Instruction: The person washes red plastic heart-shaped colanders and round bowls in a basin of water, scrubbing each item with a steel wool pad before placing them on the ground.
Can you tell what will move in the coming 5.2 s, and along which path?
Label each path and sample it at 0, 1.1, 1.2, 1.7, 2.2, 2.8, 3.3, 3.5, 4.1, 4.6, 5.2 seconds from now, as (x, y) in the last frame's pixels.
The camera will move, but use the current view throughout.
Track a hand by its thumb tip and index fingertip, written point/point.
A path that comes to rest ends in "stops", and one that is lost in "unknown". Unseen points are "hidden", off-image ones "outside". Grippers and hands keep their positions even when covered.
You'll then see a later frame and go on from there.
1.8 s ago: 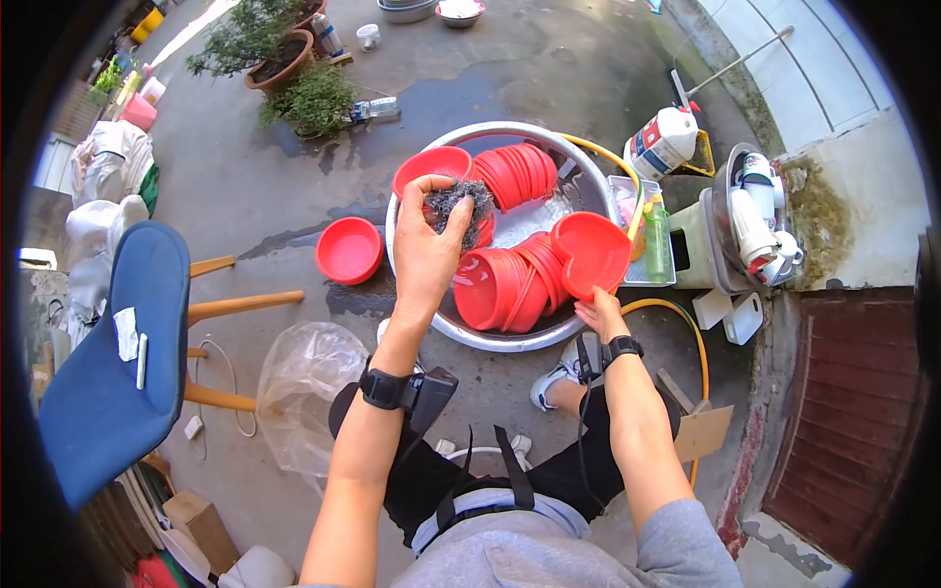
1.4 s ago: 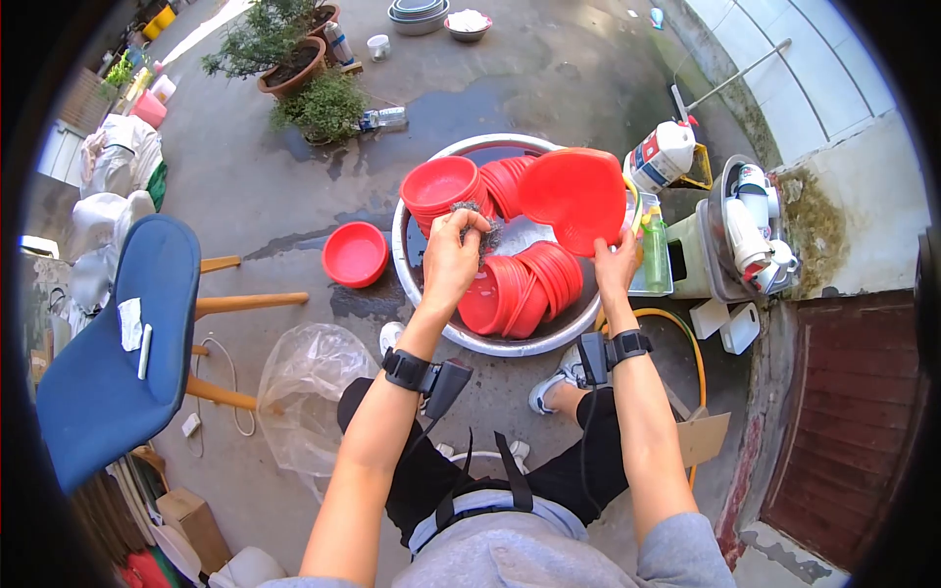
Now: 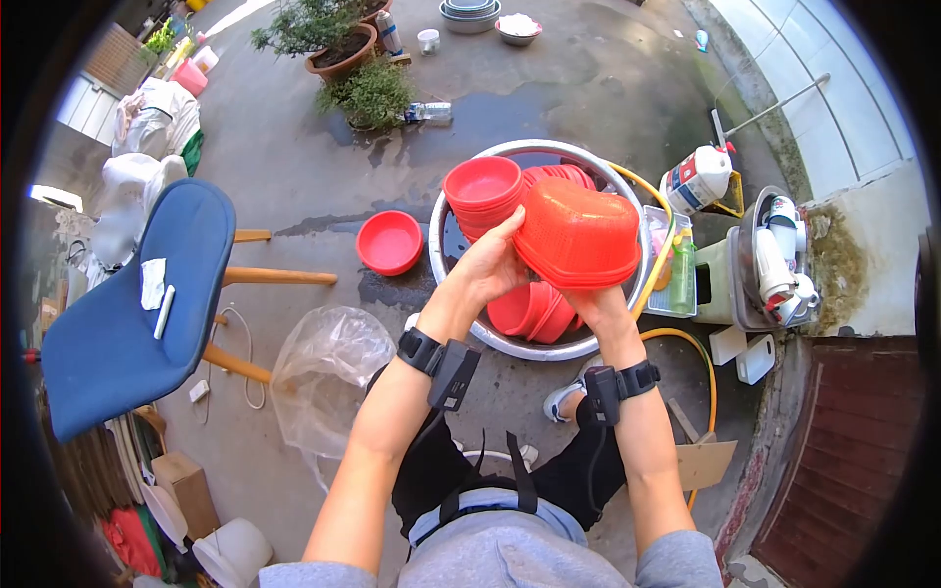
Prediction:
steel wool pad: hidden (565, 249) (565, 252) (555, 256) (560, 255) (578, 247) (587, 255) (558, 263) (544, 269) (531, 255) (534, 245)
red heart-shaped colander: (579, 232) (360, 224) (351, 227) (337, 285) (358, 297) (369, 299) stops
stack of red bowls: (566, 305) (566, 305) (566, 305) (566, 305) (566, 305) (566, 305) (566, 305) (566, 305) (588, 274) (594, 251) (600, 241)
left hand: (523, 207)/(550, 218) (366, 252)/(363, 240) (359, 252)/(356, 239) (356, 299)/(352, 290) (374, 324)/(366, 313) (486, 213)/(484, 215) (577, 234)/(571, 225) (546, 245)/(545, 239) (522, 254)/(529, 248) (507, 241)/(516, 234) (504, 231)/(515, 228)
right hand: (597, 244)/(568, 226) (585, 238)/(580, 232) (587, 238)/(581, 233) (578, 238)/(571, 233) (582, 239)/(575, 233) (602, 235)/(599, 229) (641, 241)/(625, 232) (584, 286)/(596, 290) (555, 322)/(587, 292) (588, 280)/(616, 253) (548, 304)/(563, 296)

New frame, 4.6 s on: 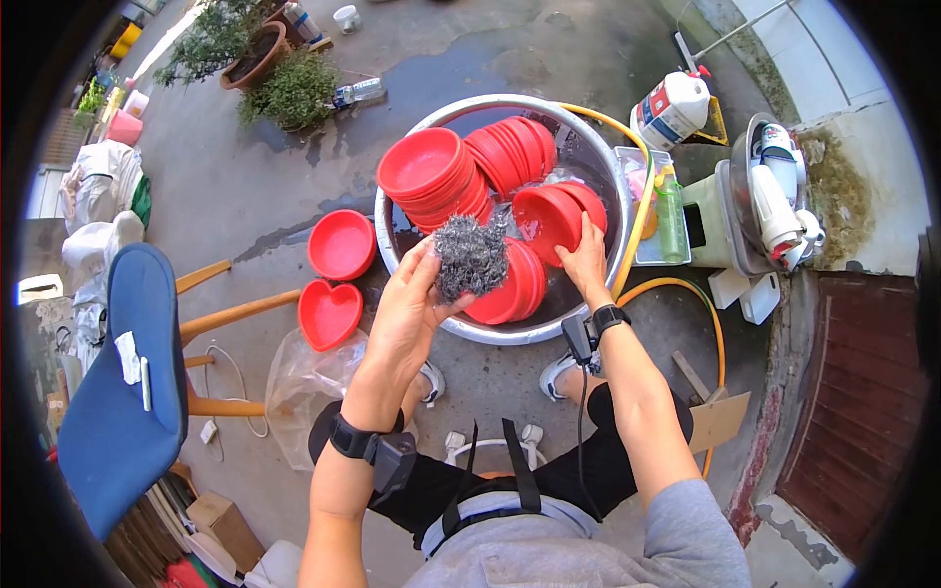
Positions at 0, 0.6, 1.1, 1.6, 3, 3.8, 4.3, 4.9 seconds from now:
steel wool pad: (469, 257) (473, 245) (477, 244) (479, 233) (436, 233) (411, 159) (418, 132) (428, 99)
round red colander: hidden (503, 282) (524, 273) (513, 251) (541, 166) (536, 152) (468, 175) (494, 178)
left hand: (433, 250)/(448, 234) (426, 240)/(444, 228) (422, 242)/(440, 228) (418, 232)/(439, 222) (418, 237)/(408, 232) (380, 156)/(365, 168) (468, 217)/(475, 192) (477, 248)/(483, 217)
right hand: (561, 247)/(589, 212) (520, 283)/(535, 272) (562, 268)/(573, 262) (541, 247)/(557, 246) (577, 199)/(591, 202) (575, 195)/(586, 204) (500, 245)/(522, 239) (491, 219)/(541, 163)

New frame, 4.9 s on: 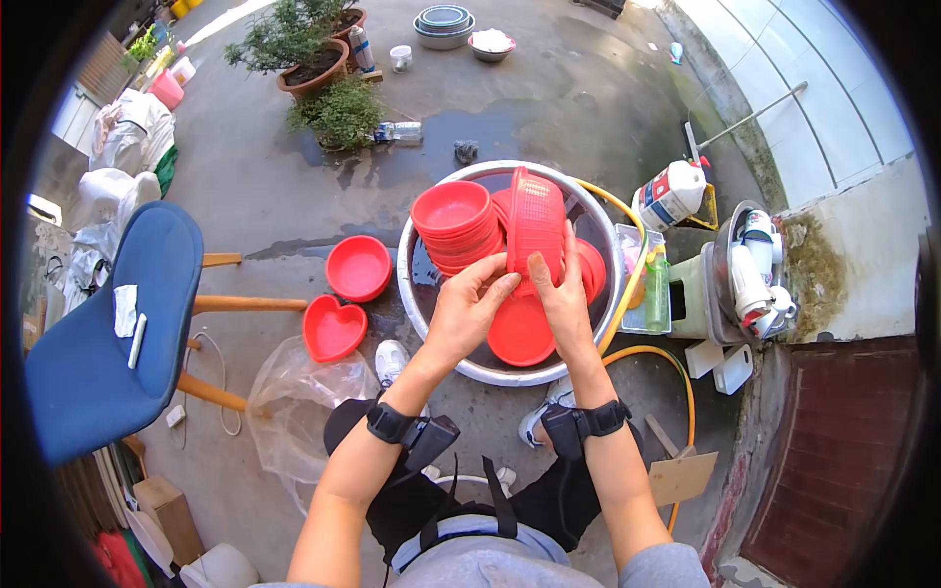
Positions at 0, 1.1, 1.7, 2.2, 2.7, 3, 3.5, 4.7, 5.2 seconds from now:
round red colander: (535, 228) (594, 219) (568, 233) (543, 242) (542, 249) (525, 264) (490, 328) (488, 312) (515, 245)
left hand: (515, 278)/(521, 256) (450, 232)/(467, 221) (482, 252)/(482, 239) (515, 326)/(547, 308) (497, 270)/(486, 252) (469, 268)/(463, 256) (455, 321)/(447, 315) (450, 300)/(443, 300) (428, 244)/(427, 242)
right hand: (529, 258)/(567, 224) (642, 238)/(610, 217) (621, 249)/(586, 223) (606, 264)/(567, 239) (605, 261)/(566, 241) (577, 267)/(564, 254) (524, 333)/(540, 322) (518, 315)/(528, 310) (555, 258)/(556, 229)

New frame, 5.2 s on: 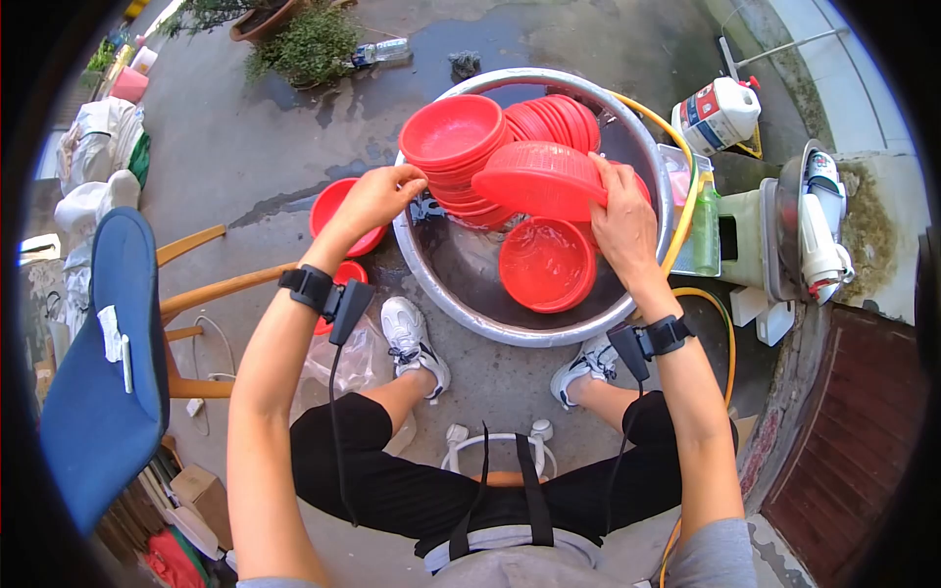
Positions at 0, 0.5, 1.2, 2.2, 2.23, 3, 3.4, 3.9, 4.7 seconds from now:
steel wool pad: (465, 65) (465, 65) (462, 60) (399, 48) (394, 48) (443, 242) hidden hidden (438, 237)
round red colander: (541, 179) (520, 59) (506, 32) (508, 37) (512, 39) (609, 186) (610, 245) (548, 286) (503, 268)
left hand: (421, 185)/(421, 181) (389, 79)/(391, 81) (439, 76)/(456, 72) (368, 62)/(387, 46) (363, 63)/(383, 46) (424, 239)/(432, 221) (433, 297)/(434, 243) (539, 276)/(537, 254) (501, 323)/(492, 296)
right hand: (598, 196)/(598, 157) (575, 66)/(576, 36) (544, 42)/(548, 20) (555, 50)/(562, 27) (560, 51)/(568, 29) (664, 213)/(670, 189) (660, 277)/(678, 238) (579, 312)/(607, 267) (539, 283)/(556, 269)

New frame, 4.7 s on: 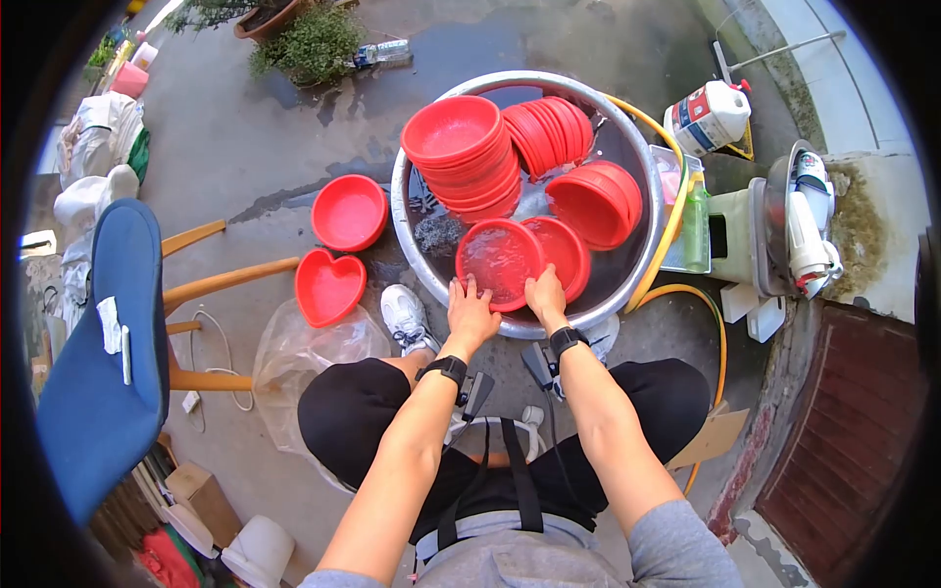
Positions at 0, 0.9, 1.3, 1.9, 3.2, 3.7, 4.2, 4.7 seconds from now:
round red colander: (498, 263) (507, 256) (545, 252) (540, 224) (525, 352) (537, 364) (550, 320) (522, 224)
left hand: (497, 316)/(488, 290) (525, 295)/(522, 281) (528, 261)/(517, 253) (528, 243)/(512, 210) (528, 353)/(534, 329) (530, 346)/(546, 323) (542, 353)/(560, 323) (467, 229)/(474, 216)
right hand: (534, 278)/(550, 265) (535, 245)/(549, 253) (570, 256)/(579, 240) (575, 240)/(578, 223) (552, 336)/(585, 299) (609, 317)/(634, 277) (591, 301)/(622, 259) (648, 281)/(613, 234)

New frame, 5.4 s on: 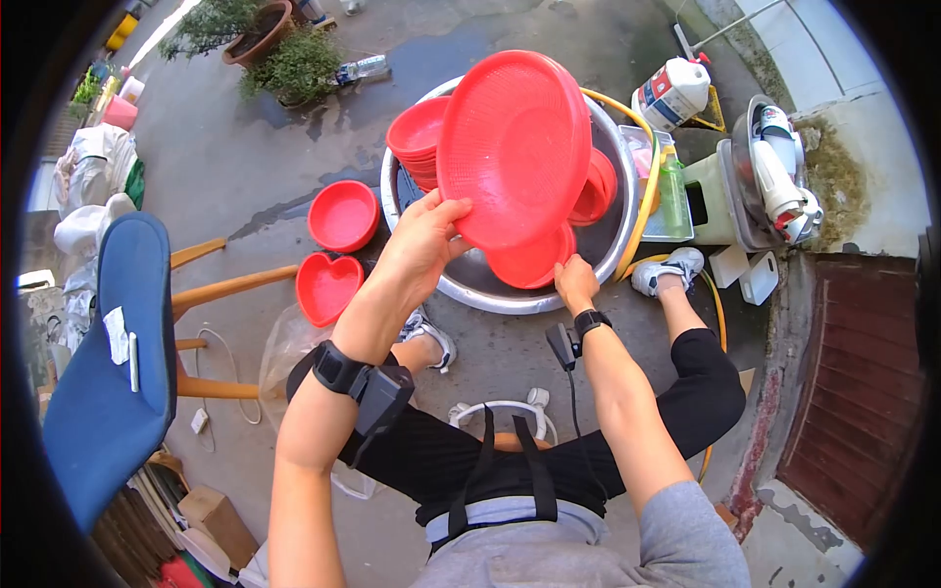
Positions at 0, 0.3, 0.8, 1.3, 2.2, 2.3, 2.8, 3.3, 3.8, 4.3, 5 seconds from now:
round red colander: (513, 150) (515, 149) (462, 149) (438, 172) (322, 195) (313, 194) (328, 214) stops
nested round red colanders: (531, 259) (533, 258) (523, 251) (526, 202) (498, 165) (492, 164) (440, 149) (457, 147) (469, 133) (435, 117) (456, 151)
left hand: (470, 196)/(482, 188) (466, 196)/(480, 184) (445, 195)/(448, 175) (417, 188)/(421, 168) (321, 230)/(321, 231) (310, 226)/(312, 230) (444, 176)/(459, 167) (440, 170)/(458, 160) (444, 173)/(463, 159) (463, 192)/(458, 167) (466, 207)/(471, 178)
right hand: (556, 263)/(569, 267) (563, 254)/(579, 248) (546, 235)/(560, 228) (539, 216)/(561, 214) (527, 162)/(547, 162) (520, 161)/(543, 161) (461, 210)/(482, 202) (465, 168)/(506, 95) (490, 143)/(516, 93) (479, 177)/(482, 167) (491, 176)/(494, 173)

